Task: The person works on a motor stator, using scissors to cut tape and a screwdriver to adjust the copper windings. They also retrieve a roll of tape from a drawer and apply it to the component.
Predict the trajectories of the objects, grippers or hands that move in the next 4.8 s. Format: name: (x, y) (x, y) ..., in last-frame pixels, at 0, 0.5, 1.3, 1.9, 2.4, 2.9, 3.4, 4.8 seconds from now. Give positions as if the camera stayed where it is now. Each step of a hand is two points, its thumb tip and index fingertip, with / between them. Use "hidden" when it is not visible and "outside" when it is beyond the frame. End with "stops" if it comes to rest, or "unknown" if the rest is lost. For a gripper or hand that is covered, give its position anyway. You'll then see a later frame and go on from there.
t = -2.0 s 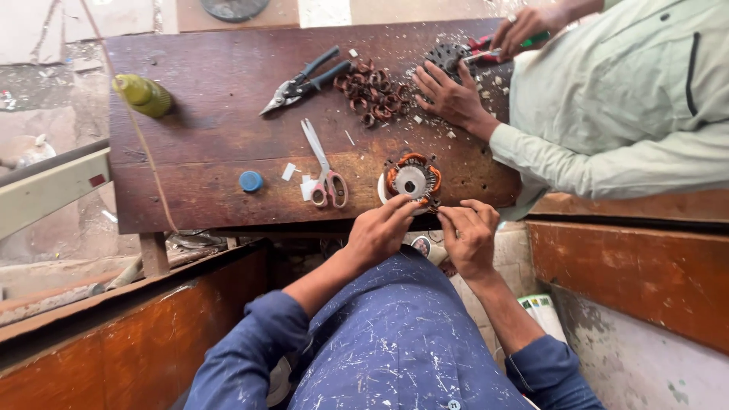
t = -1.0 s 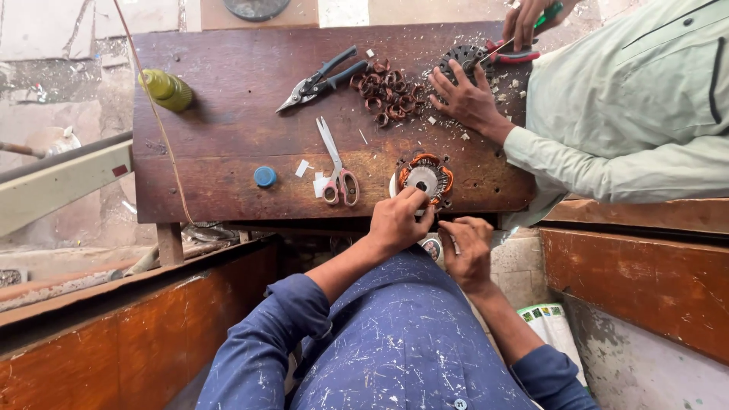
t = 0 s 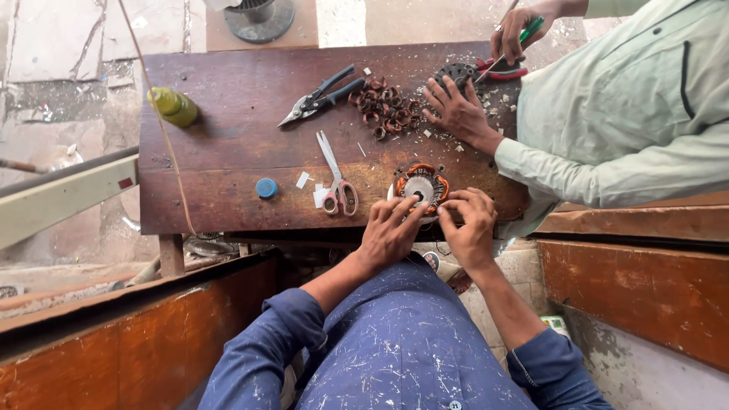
copper-wound motor stator: (419, 190) (418, 188) (452, 186) (424, 197) stops
left hand: (417, 225)/(423, 207) (415, 215)/(425, 199) (438, 215)/(444, 209) (408, 250)/(390, 236) (409, 248)/(412, 241) (415, 233)/(425, 235) (419, 234)/(428, 233) (412, 181)/(402, 183)
right hand: (442, 213)/(446, 209) (431, 218)/(435, 202) (446, 205)/(443, 189) (447, 245)/(450, 238) (425, 262)/(418, 263) (439, 236)/(438, 231) (441, 232)/(440, 231) (449, 193)/(450, 194)

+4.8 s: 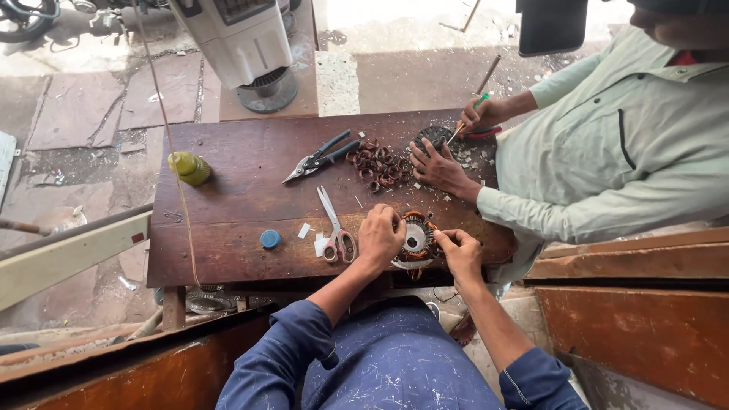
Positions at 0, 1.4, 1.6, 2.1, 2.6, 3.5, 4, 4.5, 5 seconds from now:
left hand: (403, 222)/(395, 224) (410, 226)/(419, 216) (408, 220)/(416, 212) (404, 238)/(387, 245) (409, 237)/(394, 229) (396, 229)/(391, 225) (390, 238)/(385, 234) (421, 274)/(422, 267) (422, 255)/(413, 229)
right hand: (437, 233)/(439, 235) (422, 209)/(423, 199) (422, 220)/(422, 207) (420, 218)/(417, 209) (420, 216)/(418, 209) (439, 235)/(441, 225) (459, 249)/(446, 249) (450, 264)/(444, 261) (470, 252)/(455, 255)

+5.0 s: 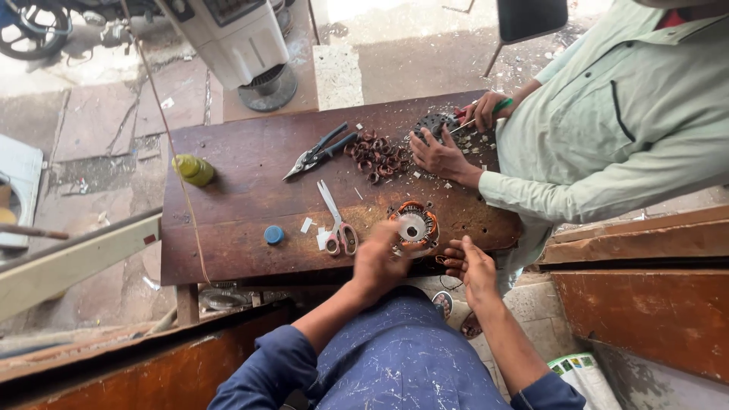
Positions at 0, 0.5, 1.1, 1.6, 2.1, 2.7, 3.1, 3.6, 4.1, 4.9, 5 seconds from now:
copper-wound motor stator: (413, 227) (413, 230) (418, 234) (405, 228) (385, 234) stops
left hand: (411, 243)/(401, 218) (383, 193)/(389, 210) (361, 196)/(385, 194) (360, 196)/(376, 197) (401, 271)/(395, 241) (404, 268)/(399, 244) stops
right hand: (464, 239)/(450, 243) (443, 245)/(435, 241) (445, 237)/(441, 215) (436, 234)/(434, 209) (417, 253)/(405, 241) (418, 258)/(413, 241) (416, 256)/(408, 240) (418, 255)/(417, 241) (416, 233)/(419, 220) (420, 217)/(425, 209) (421, 217)/(427, 209)

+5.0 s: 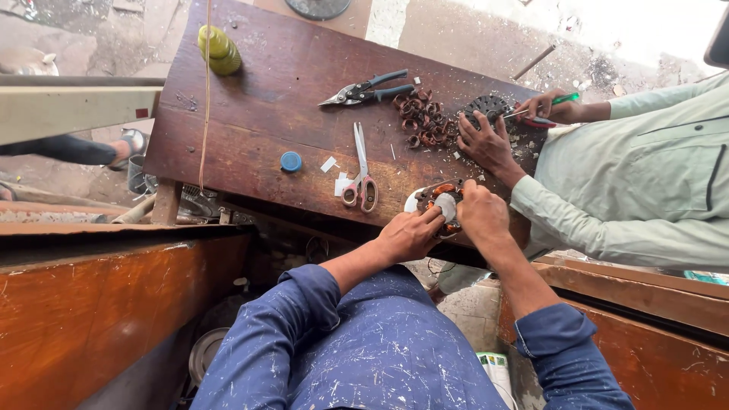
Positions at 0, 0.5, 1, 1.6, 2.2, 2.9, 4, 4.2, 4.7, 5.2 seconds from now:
copper-wound motor stator: (443, 207) (451, 208) (457, 221) (452, 213) (443, 214) (436, 208) (439, 204) (438, 204) (446, 218) (428, 231)
left hand: (437, 242)/(441, 220) (441, 238)/(448, 215) (423, 235)/(437, 229) (428, 233)/(436, 225) (426, 235)/(435, 225) (431, 238)/(435, 222) (436, 232)/(440, 223) (437, 234)/(445, 224) (436, 239)/(446, 229) (407, 257)/(430, 238)
right hand: (462, 201)/(471, 195) (491, 200)/(491, 186) (469, 213)/(480, 195) (459, 209)/(460, 188) (447, 212)/(434, 190) (447, 194)/(444, 185) (460, 193)/(445, 181) (458, 193)/(442, 179) (456, 202)/(439, 184) (414, 211)/(407, 202)

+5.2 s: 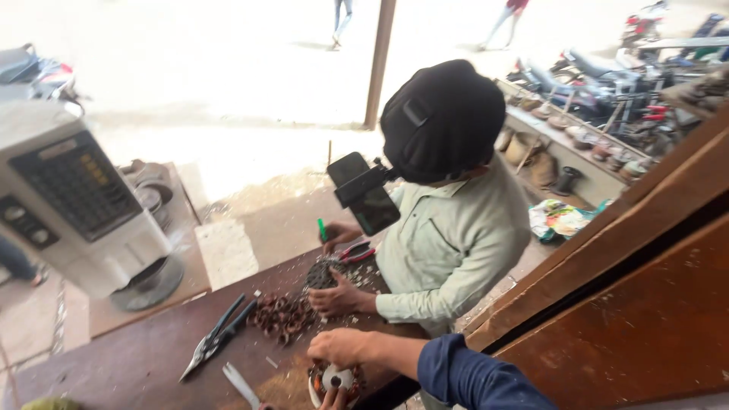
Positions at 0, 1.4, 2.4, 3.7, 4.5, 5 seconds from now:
copper-wound motor stator: (336, 379) (310, 364) (323, 332) stops
wooden drawer: hidden hidden (378, 381) (401, 407) (382, 395) hidden
roll of masking tape: hidden hidden hidden hidden (411, 390) (393, 385)
left hand: (360, 409)/(366, 375) outside outside outside outside/(372, 395) (381, 389)/(387, 382)
right hand: (331, 365)/(321, 362) (345, 359)/(315, 372) (400, 409)/(405, 396) outside (426, 390)/(426, 397) (409, 396)/(397, 393)

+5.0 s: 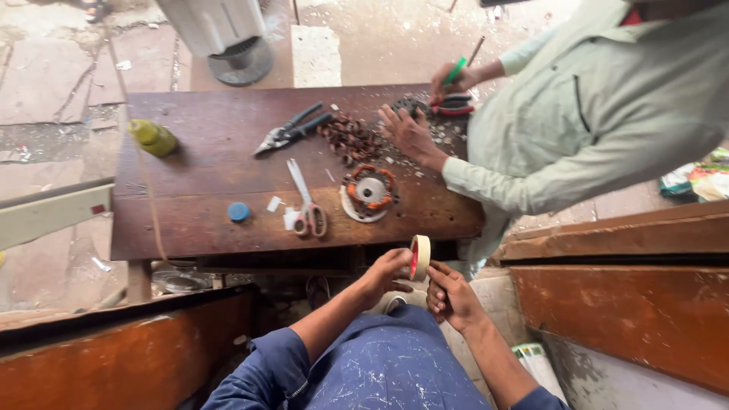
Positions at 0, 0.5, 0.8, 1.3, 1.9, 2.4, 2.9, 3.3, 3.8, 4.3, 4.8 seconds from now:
roll of masking tape: (419, 259) (380, 245) (372, 243) (376, 246) (395, 251) (416, 233) (429, 240) (410, 245) (406, 241) (436, 215) (421, 200)
strip of masking tape: hidden hidden hidden hidden hidden hidden (395, 241) (386, 247) (384, 247) (370, 245) (386, 234)
left hand: (407, 257)/(414, 254) (383, 280)/(370, 212) (379, 276)/(374, 216) (387, 276)/(378, 217) (387, 272)/(397, 235) (409, 237)/(401, 220) (379, 241)/(376, 239) (387, 249)/(367, 248) (380, 251)/(360, 251) (344, 226)/(363, 235) (348, 217)/(371, 235)
right hand: (432, 273)/(421, 267) (400, 259)/(392, 254) (398, 247)/(399, 229) (400, 237)/(398, 227) (417, 235)/(414, 224) (411, 246)/(415, 232) (408, 243)/(418, 229) (400, 248)/(403, 241) (397, 247)/(400, 240) (426, 224)/(430, 205) (394, 238)/(389, 229)

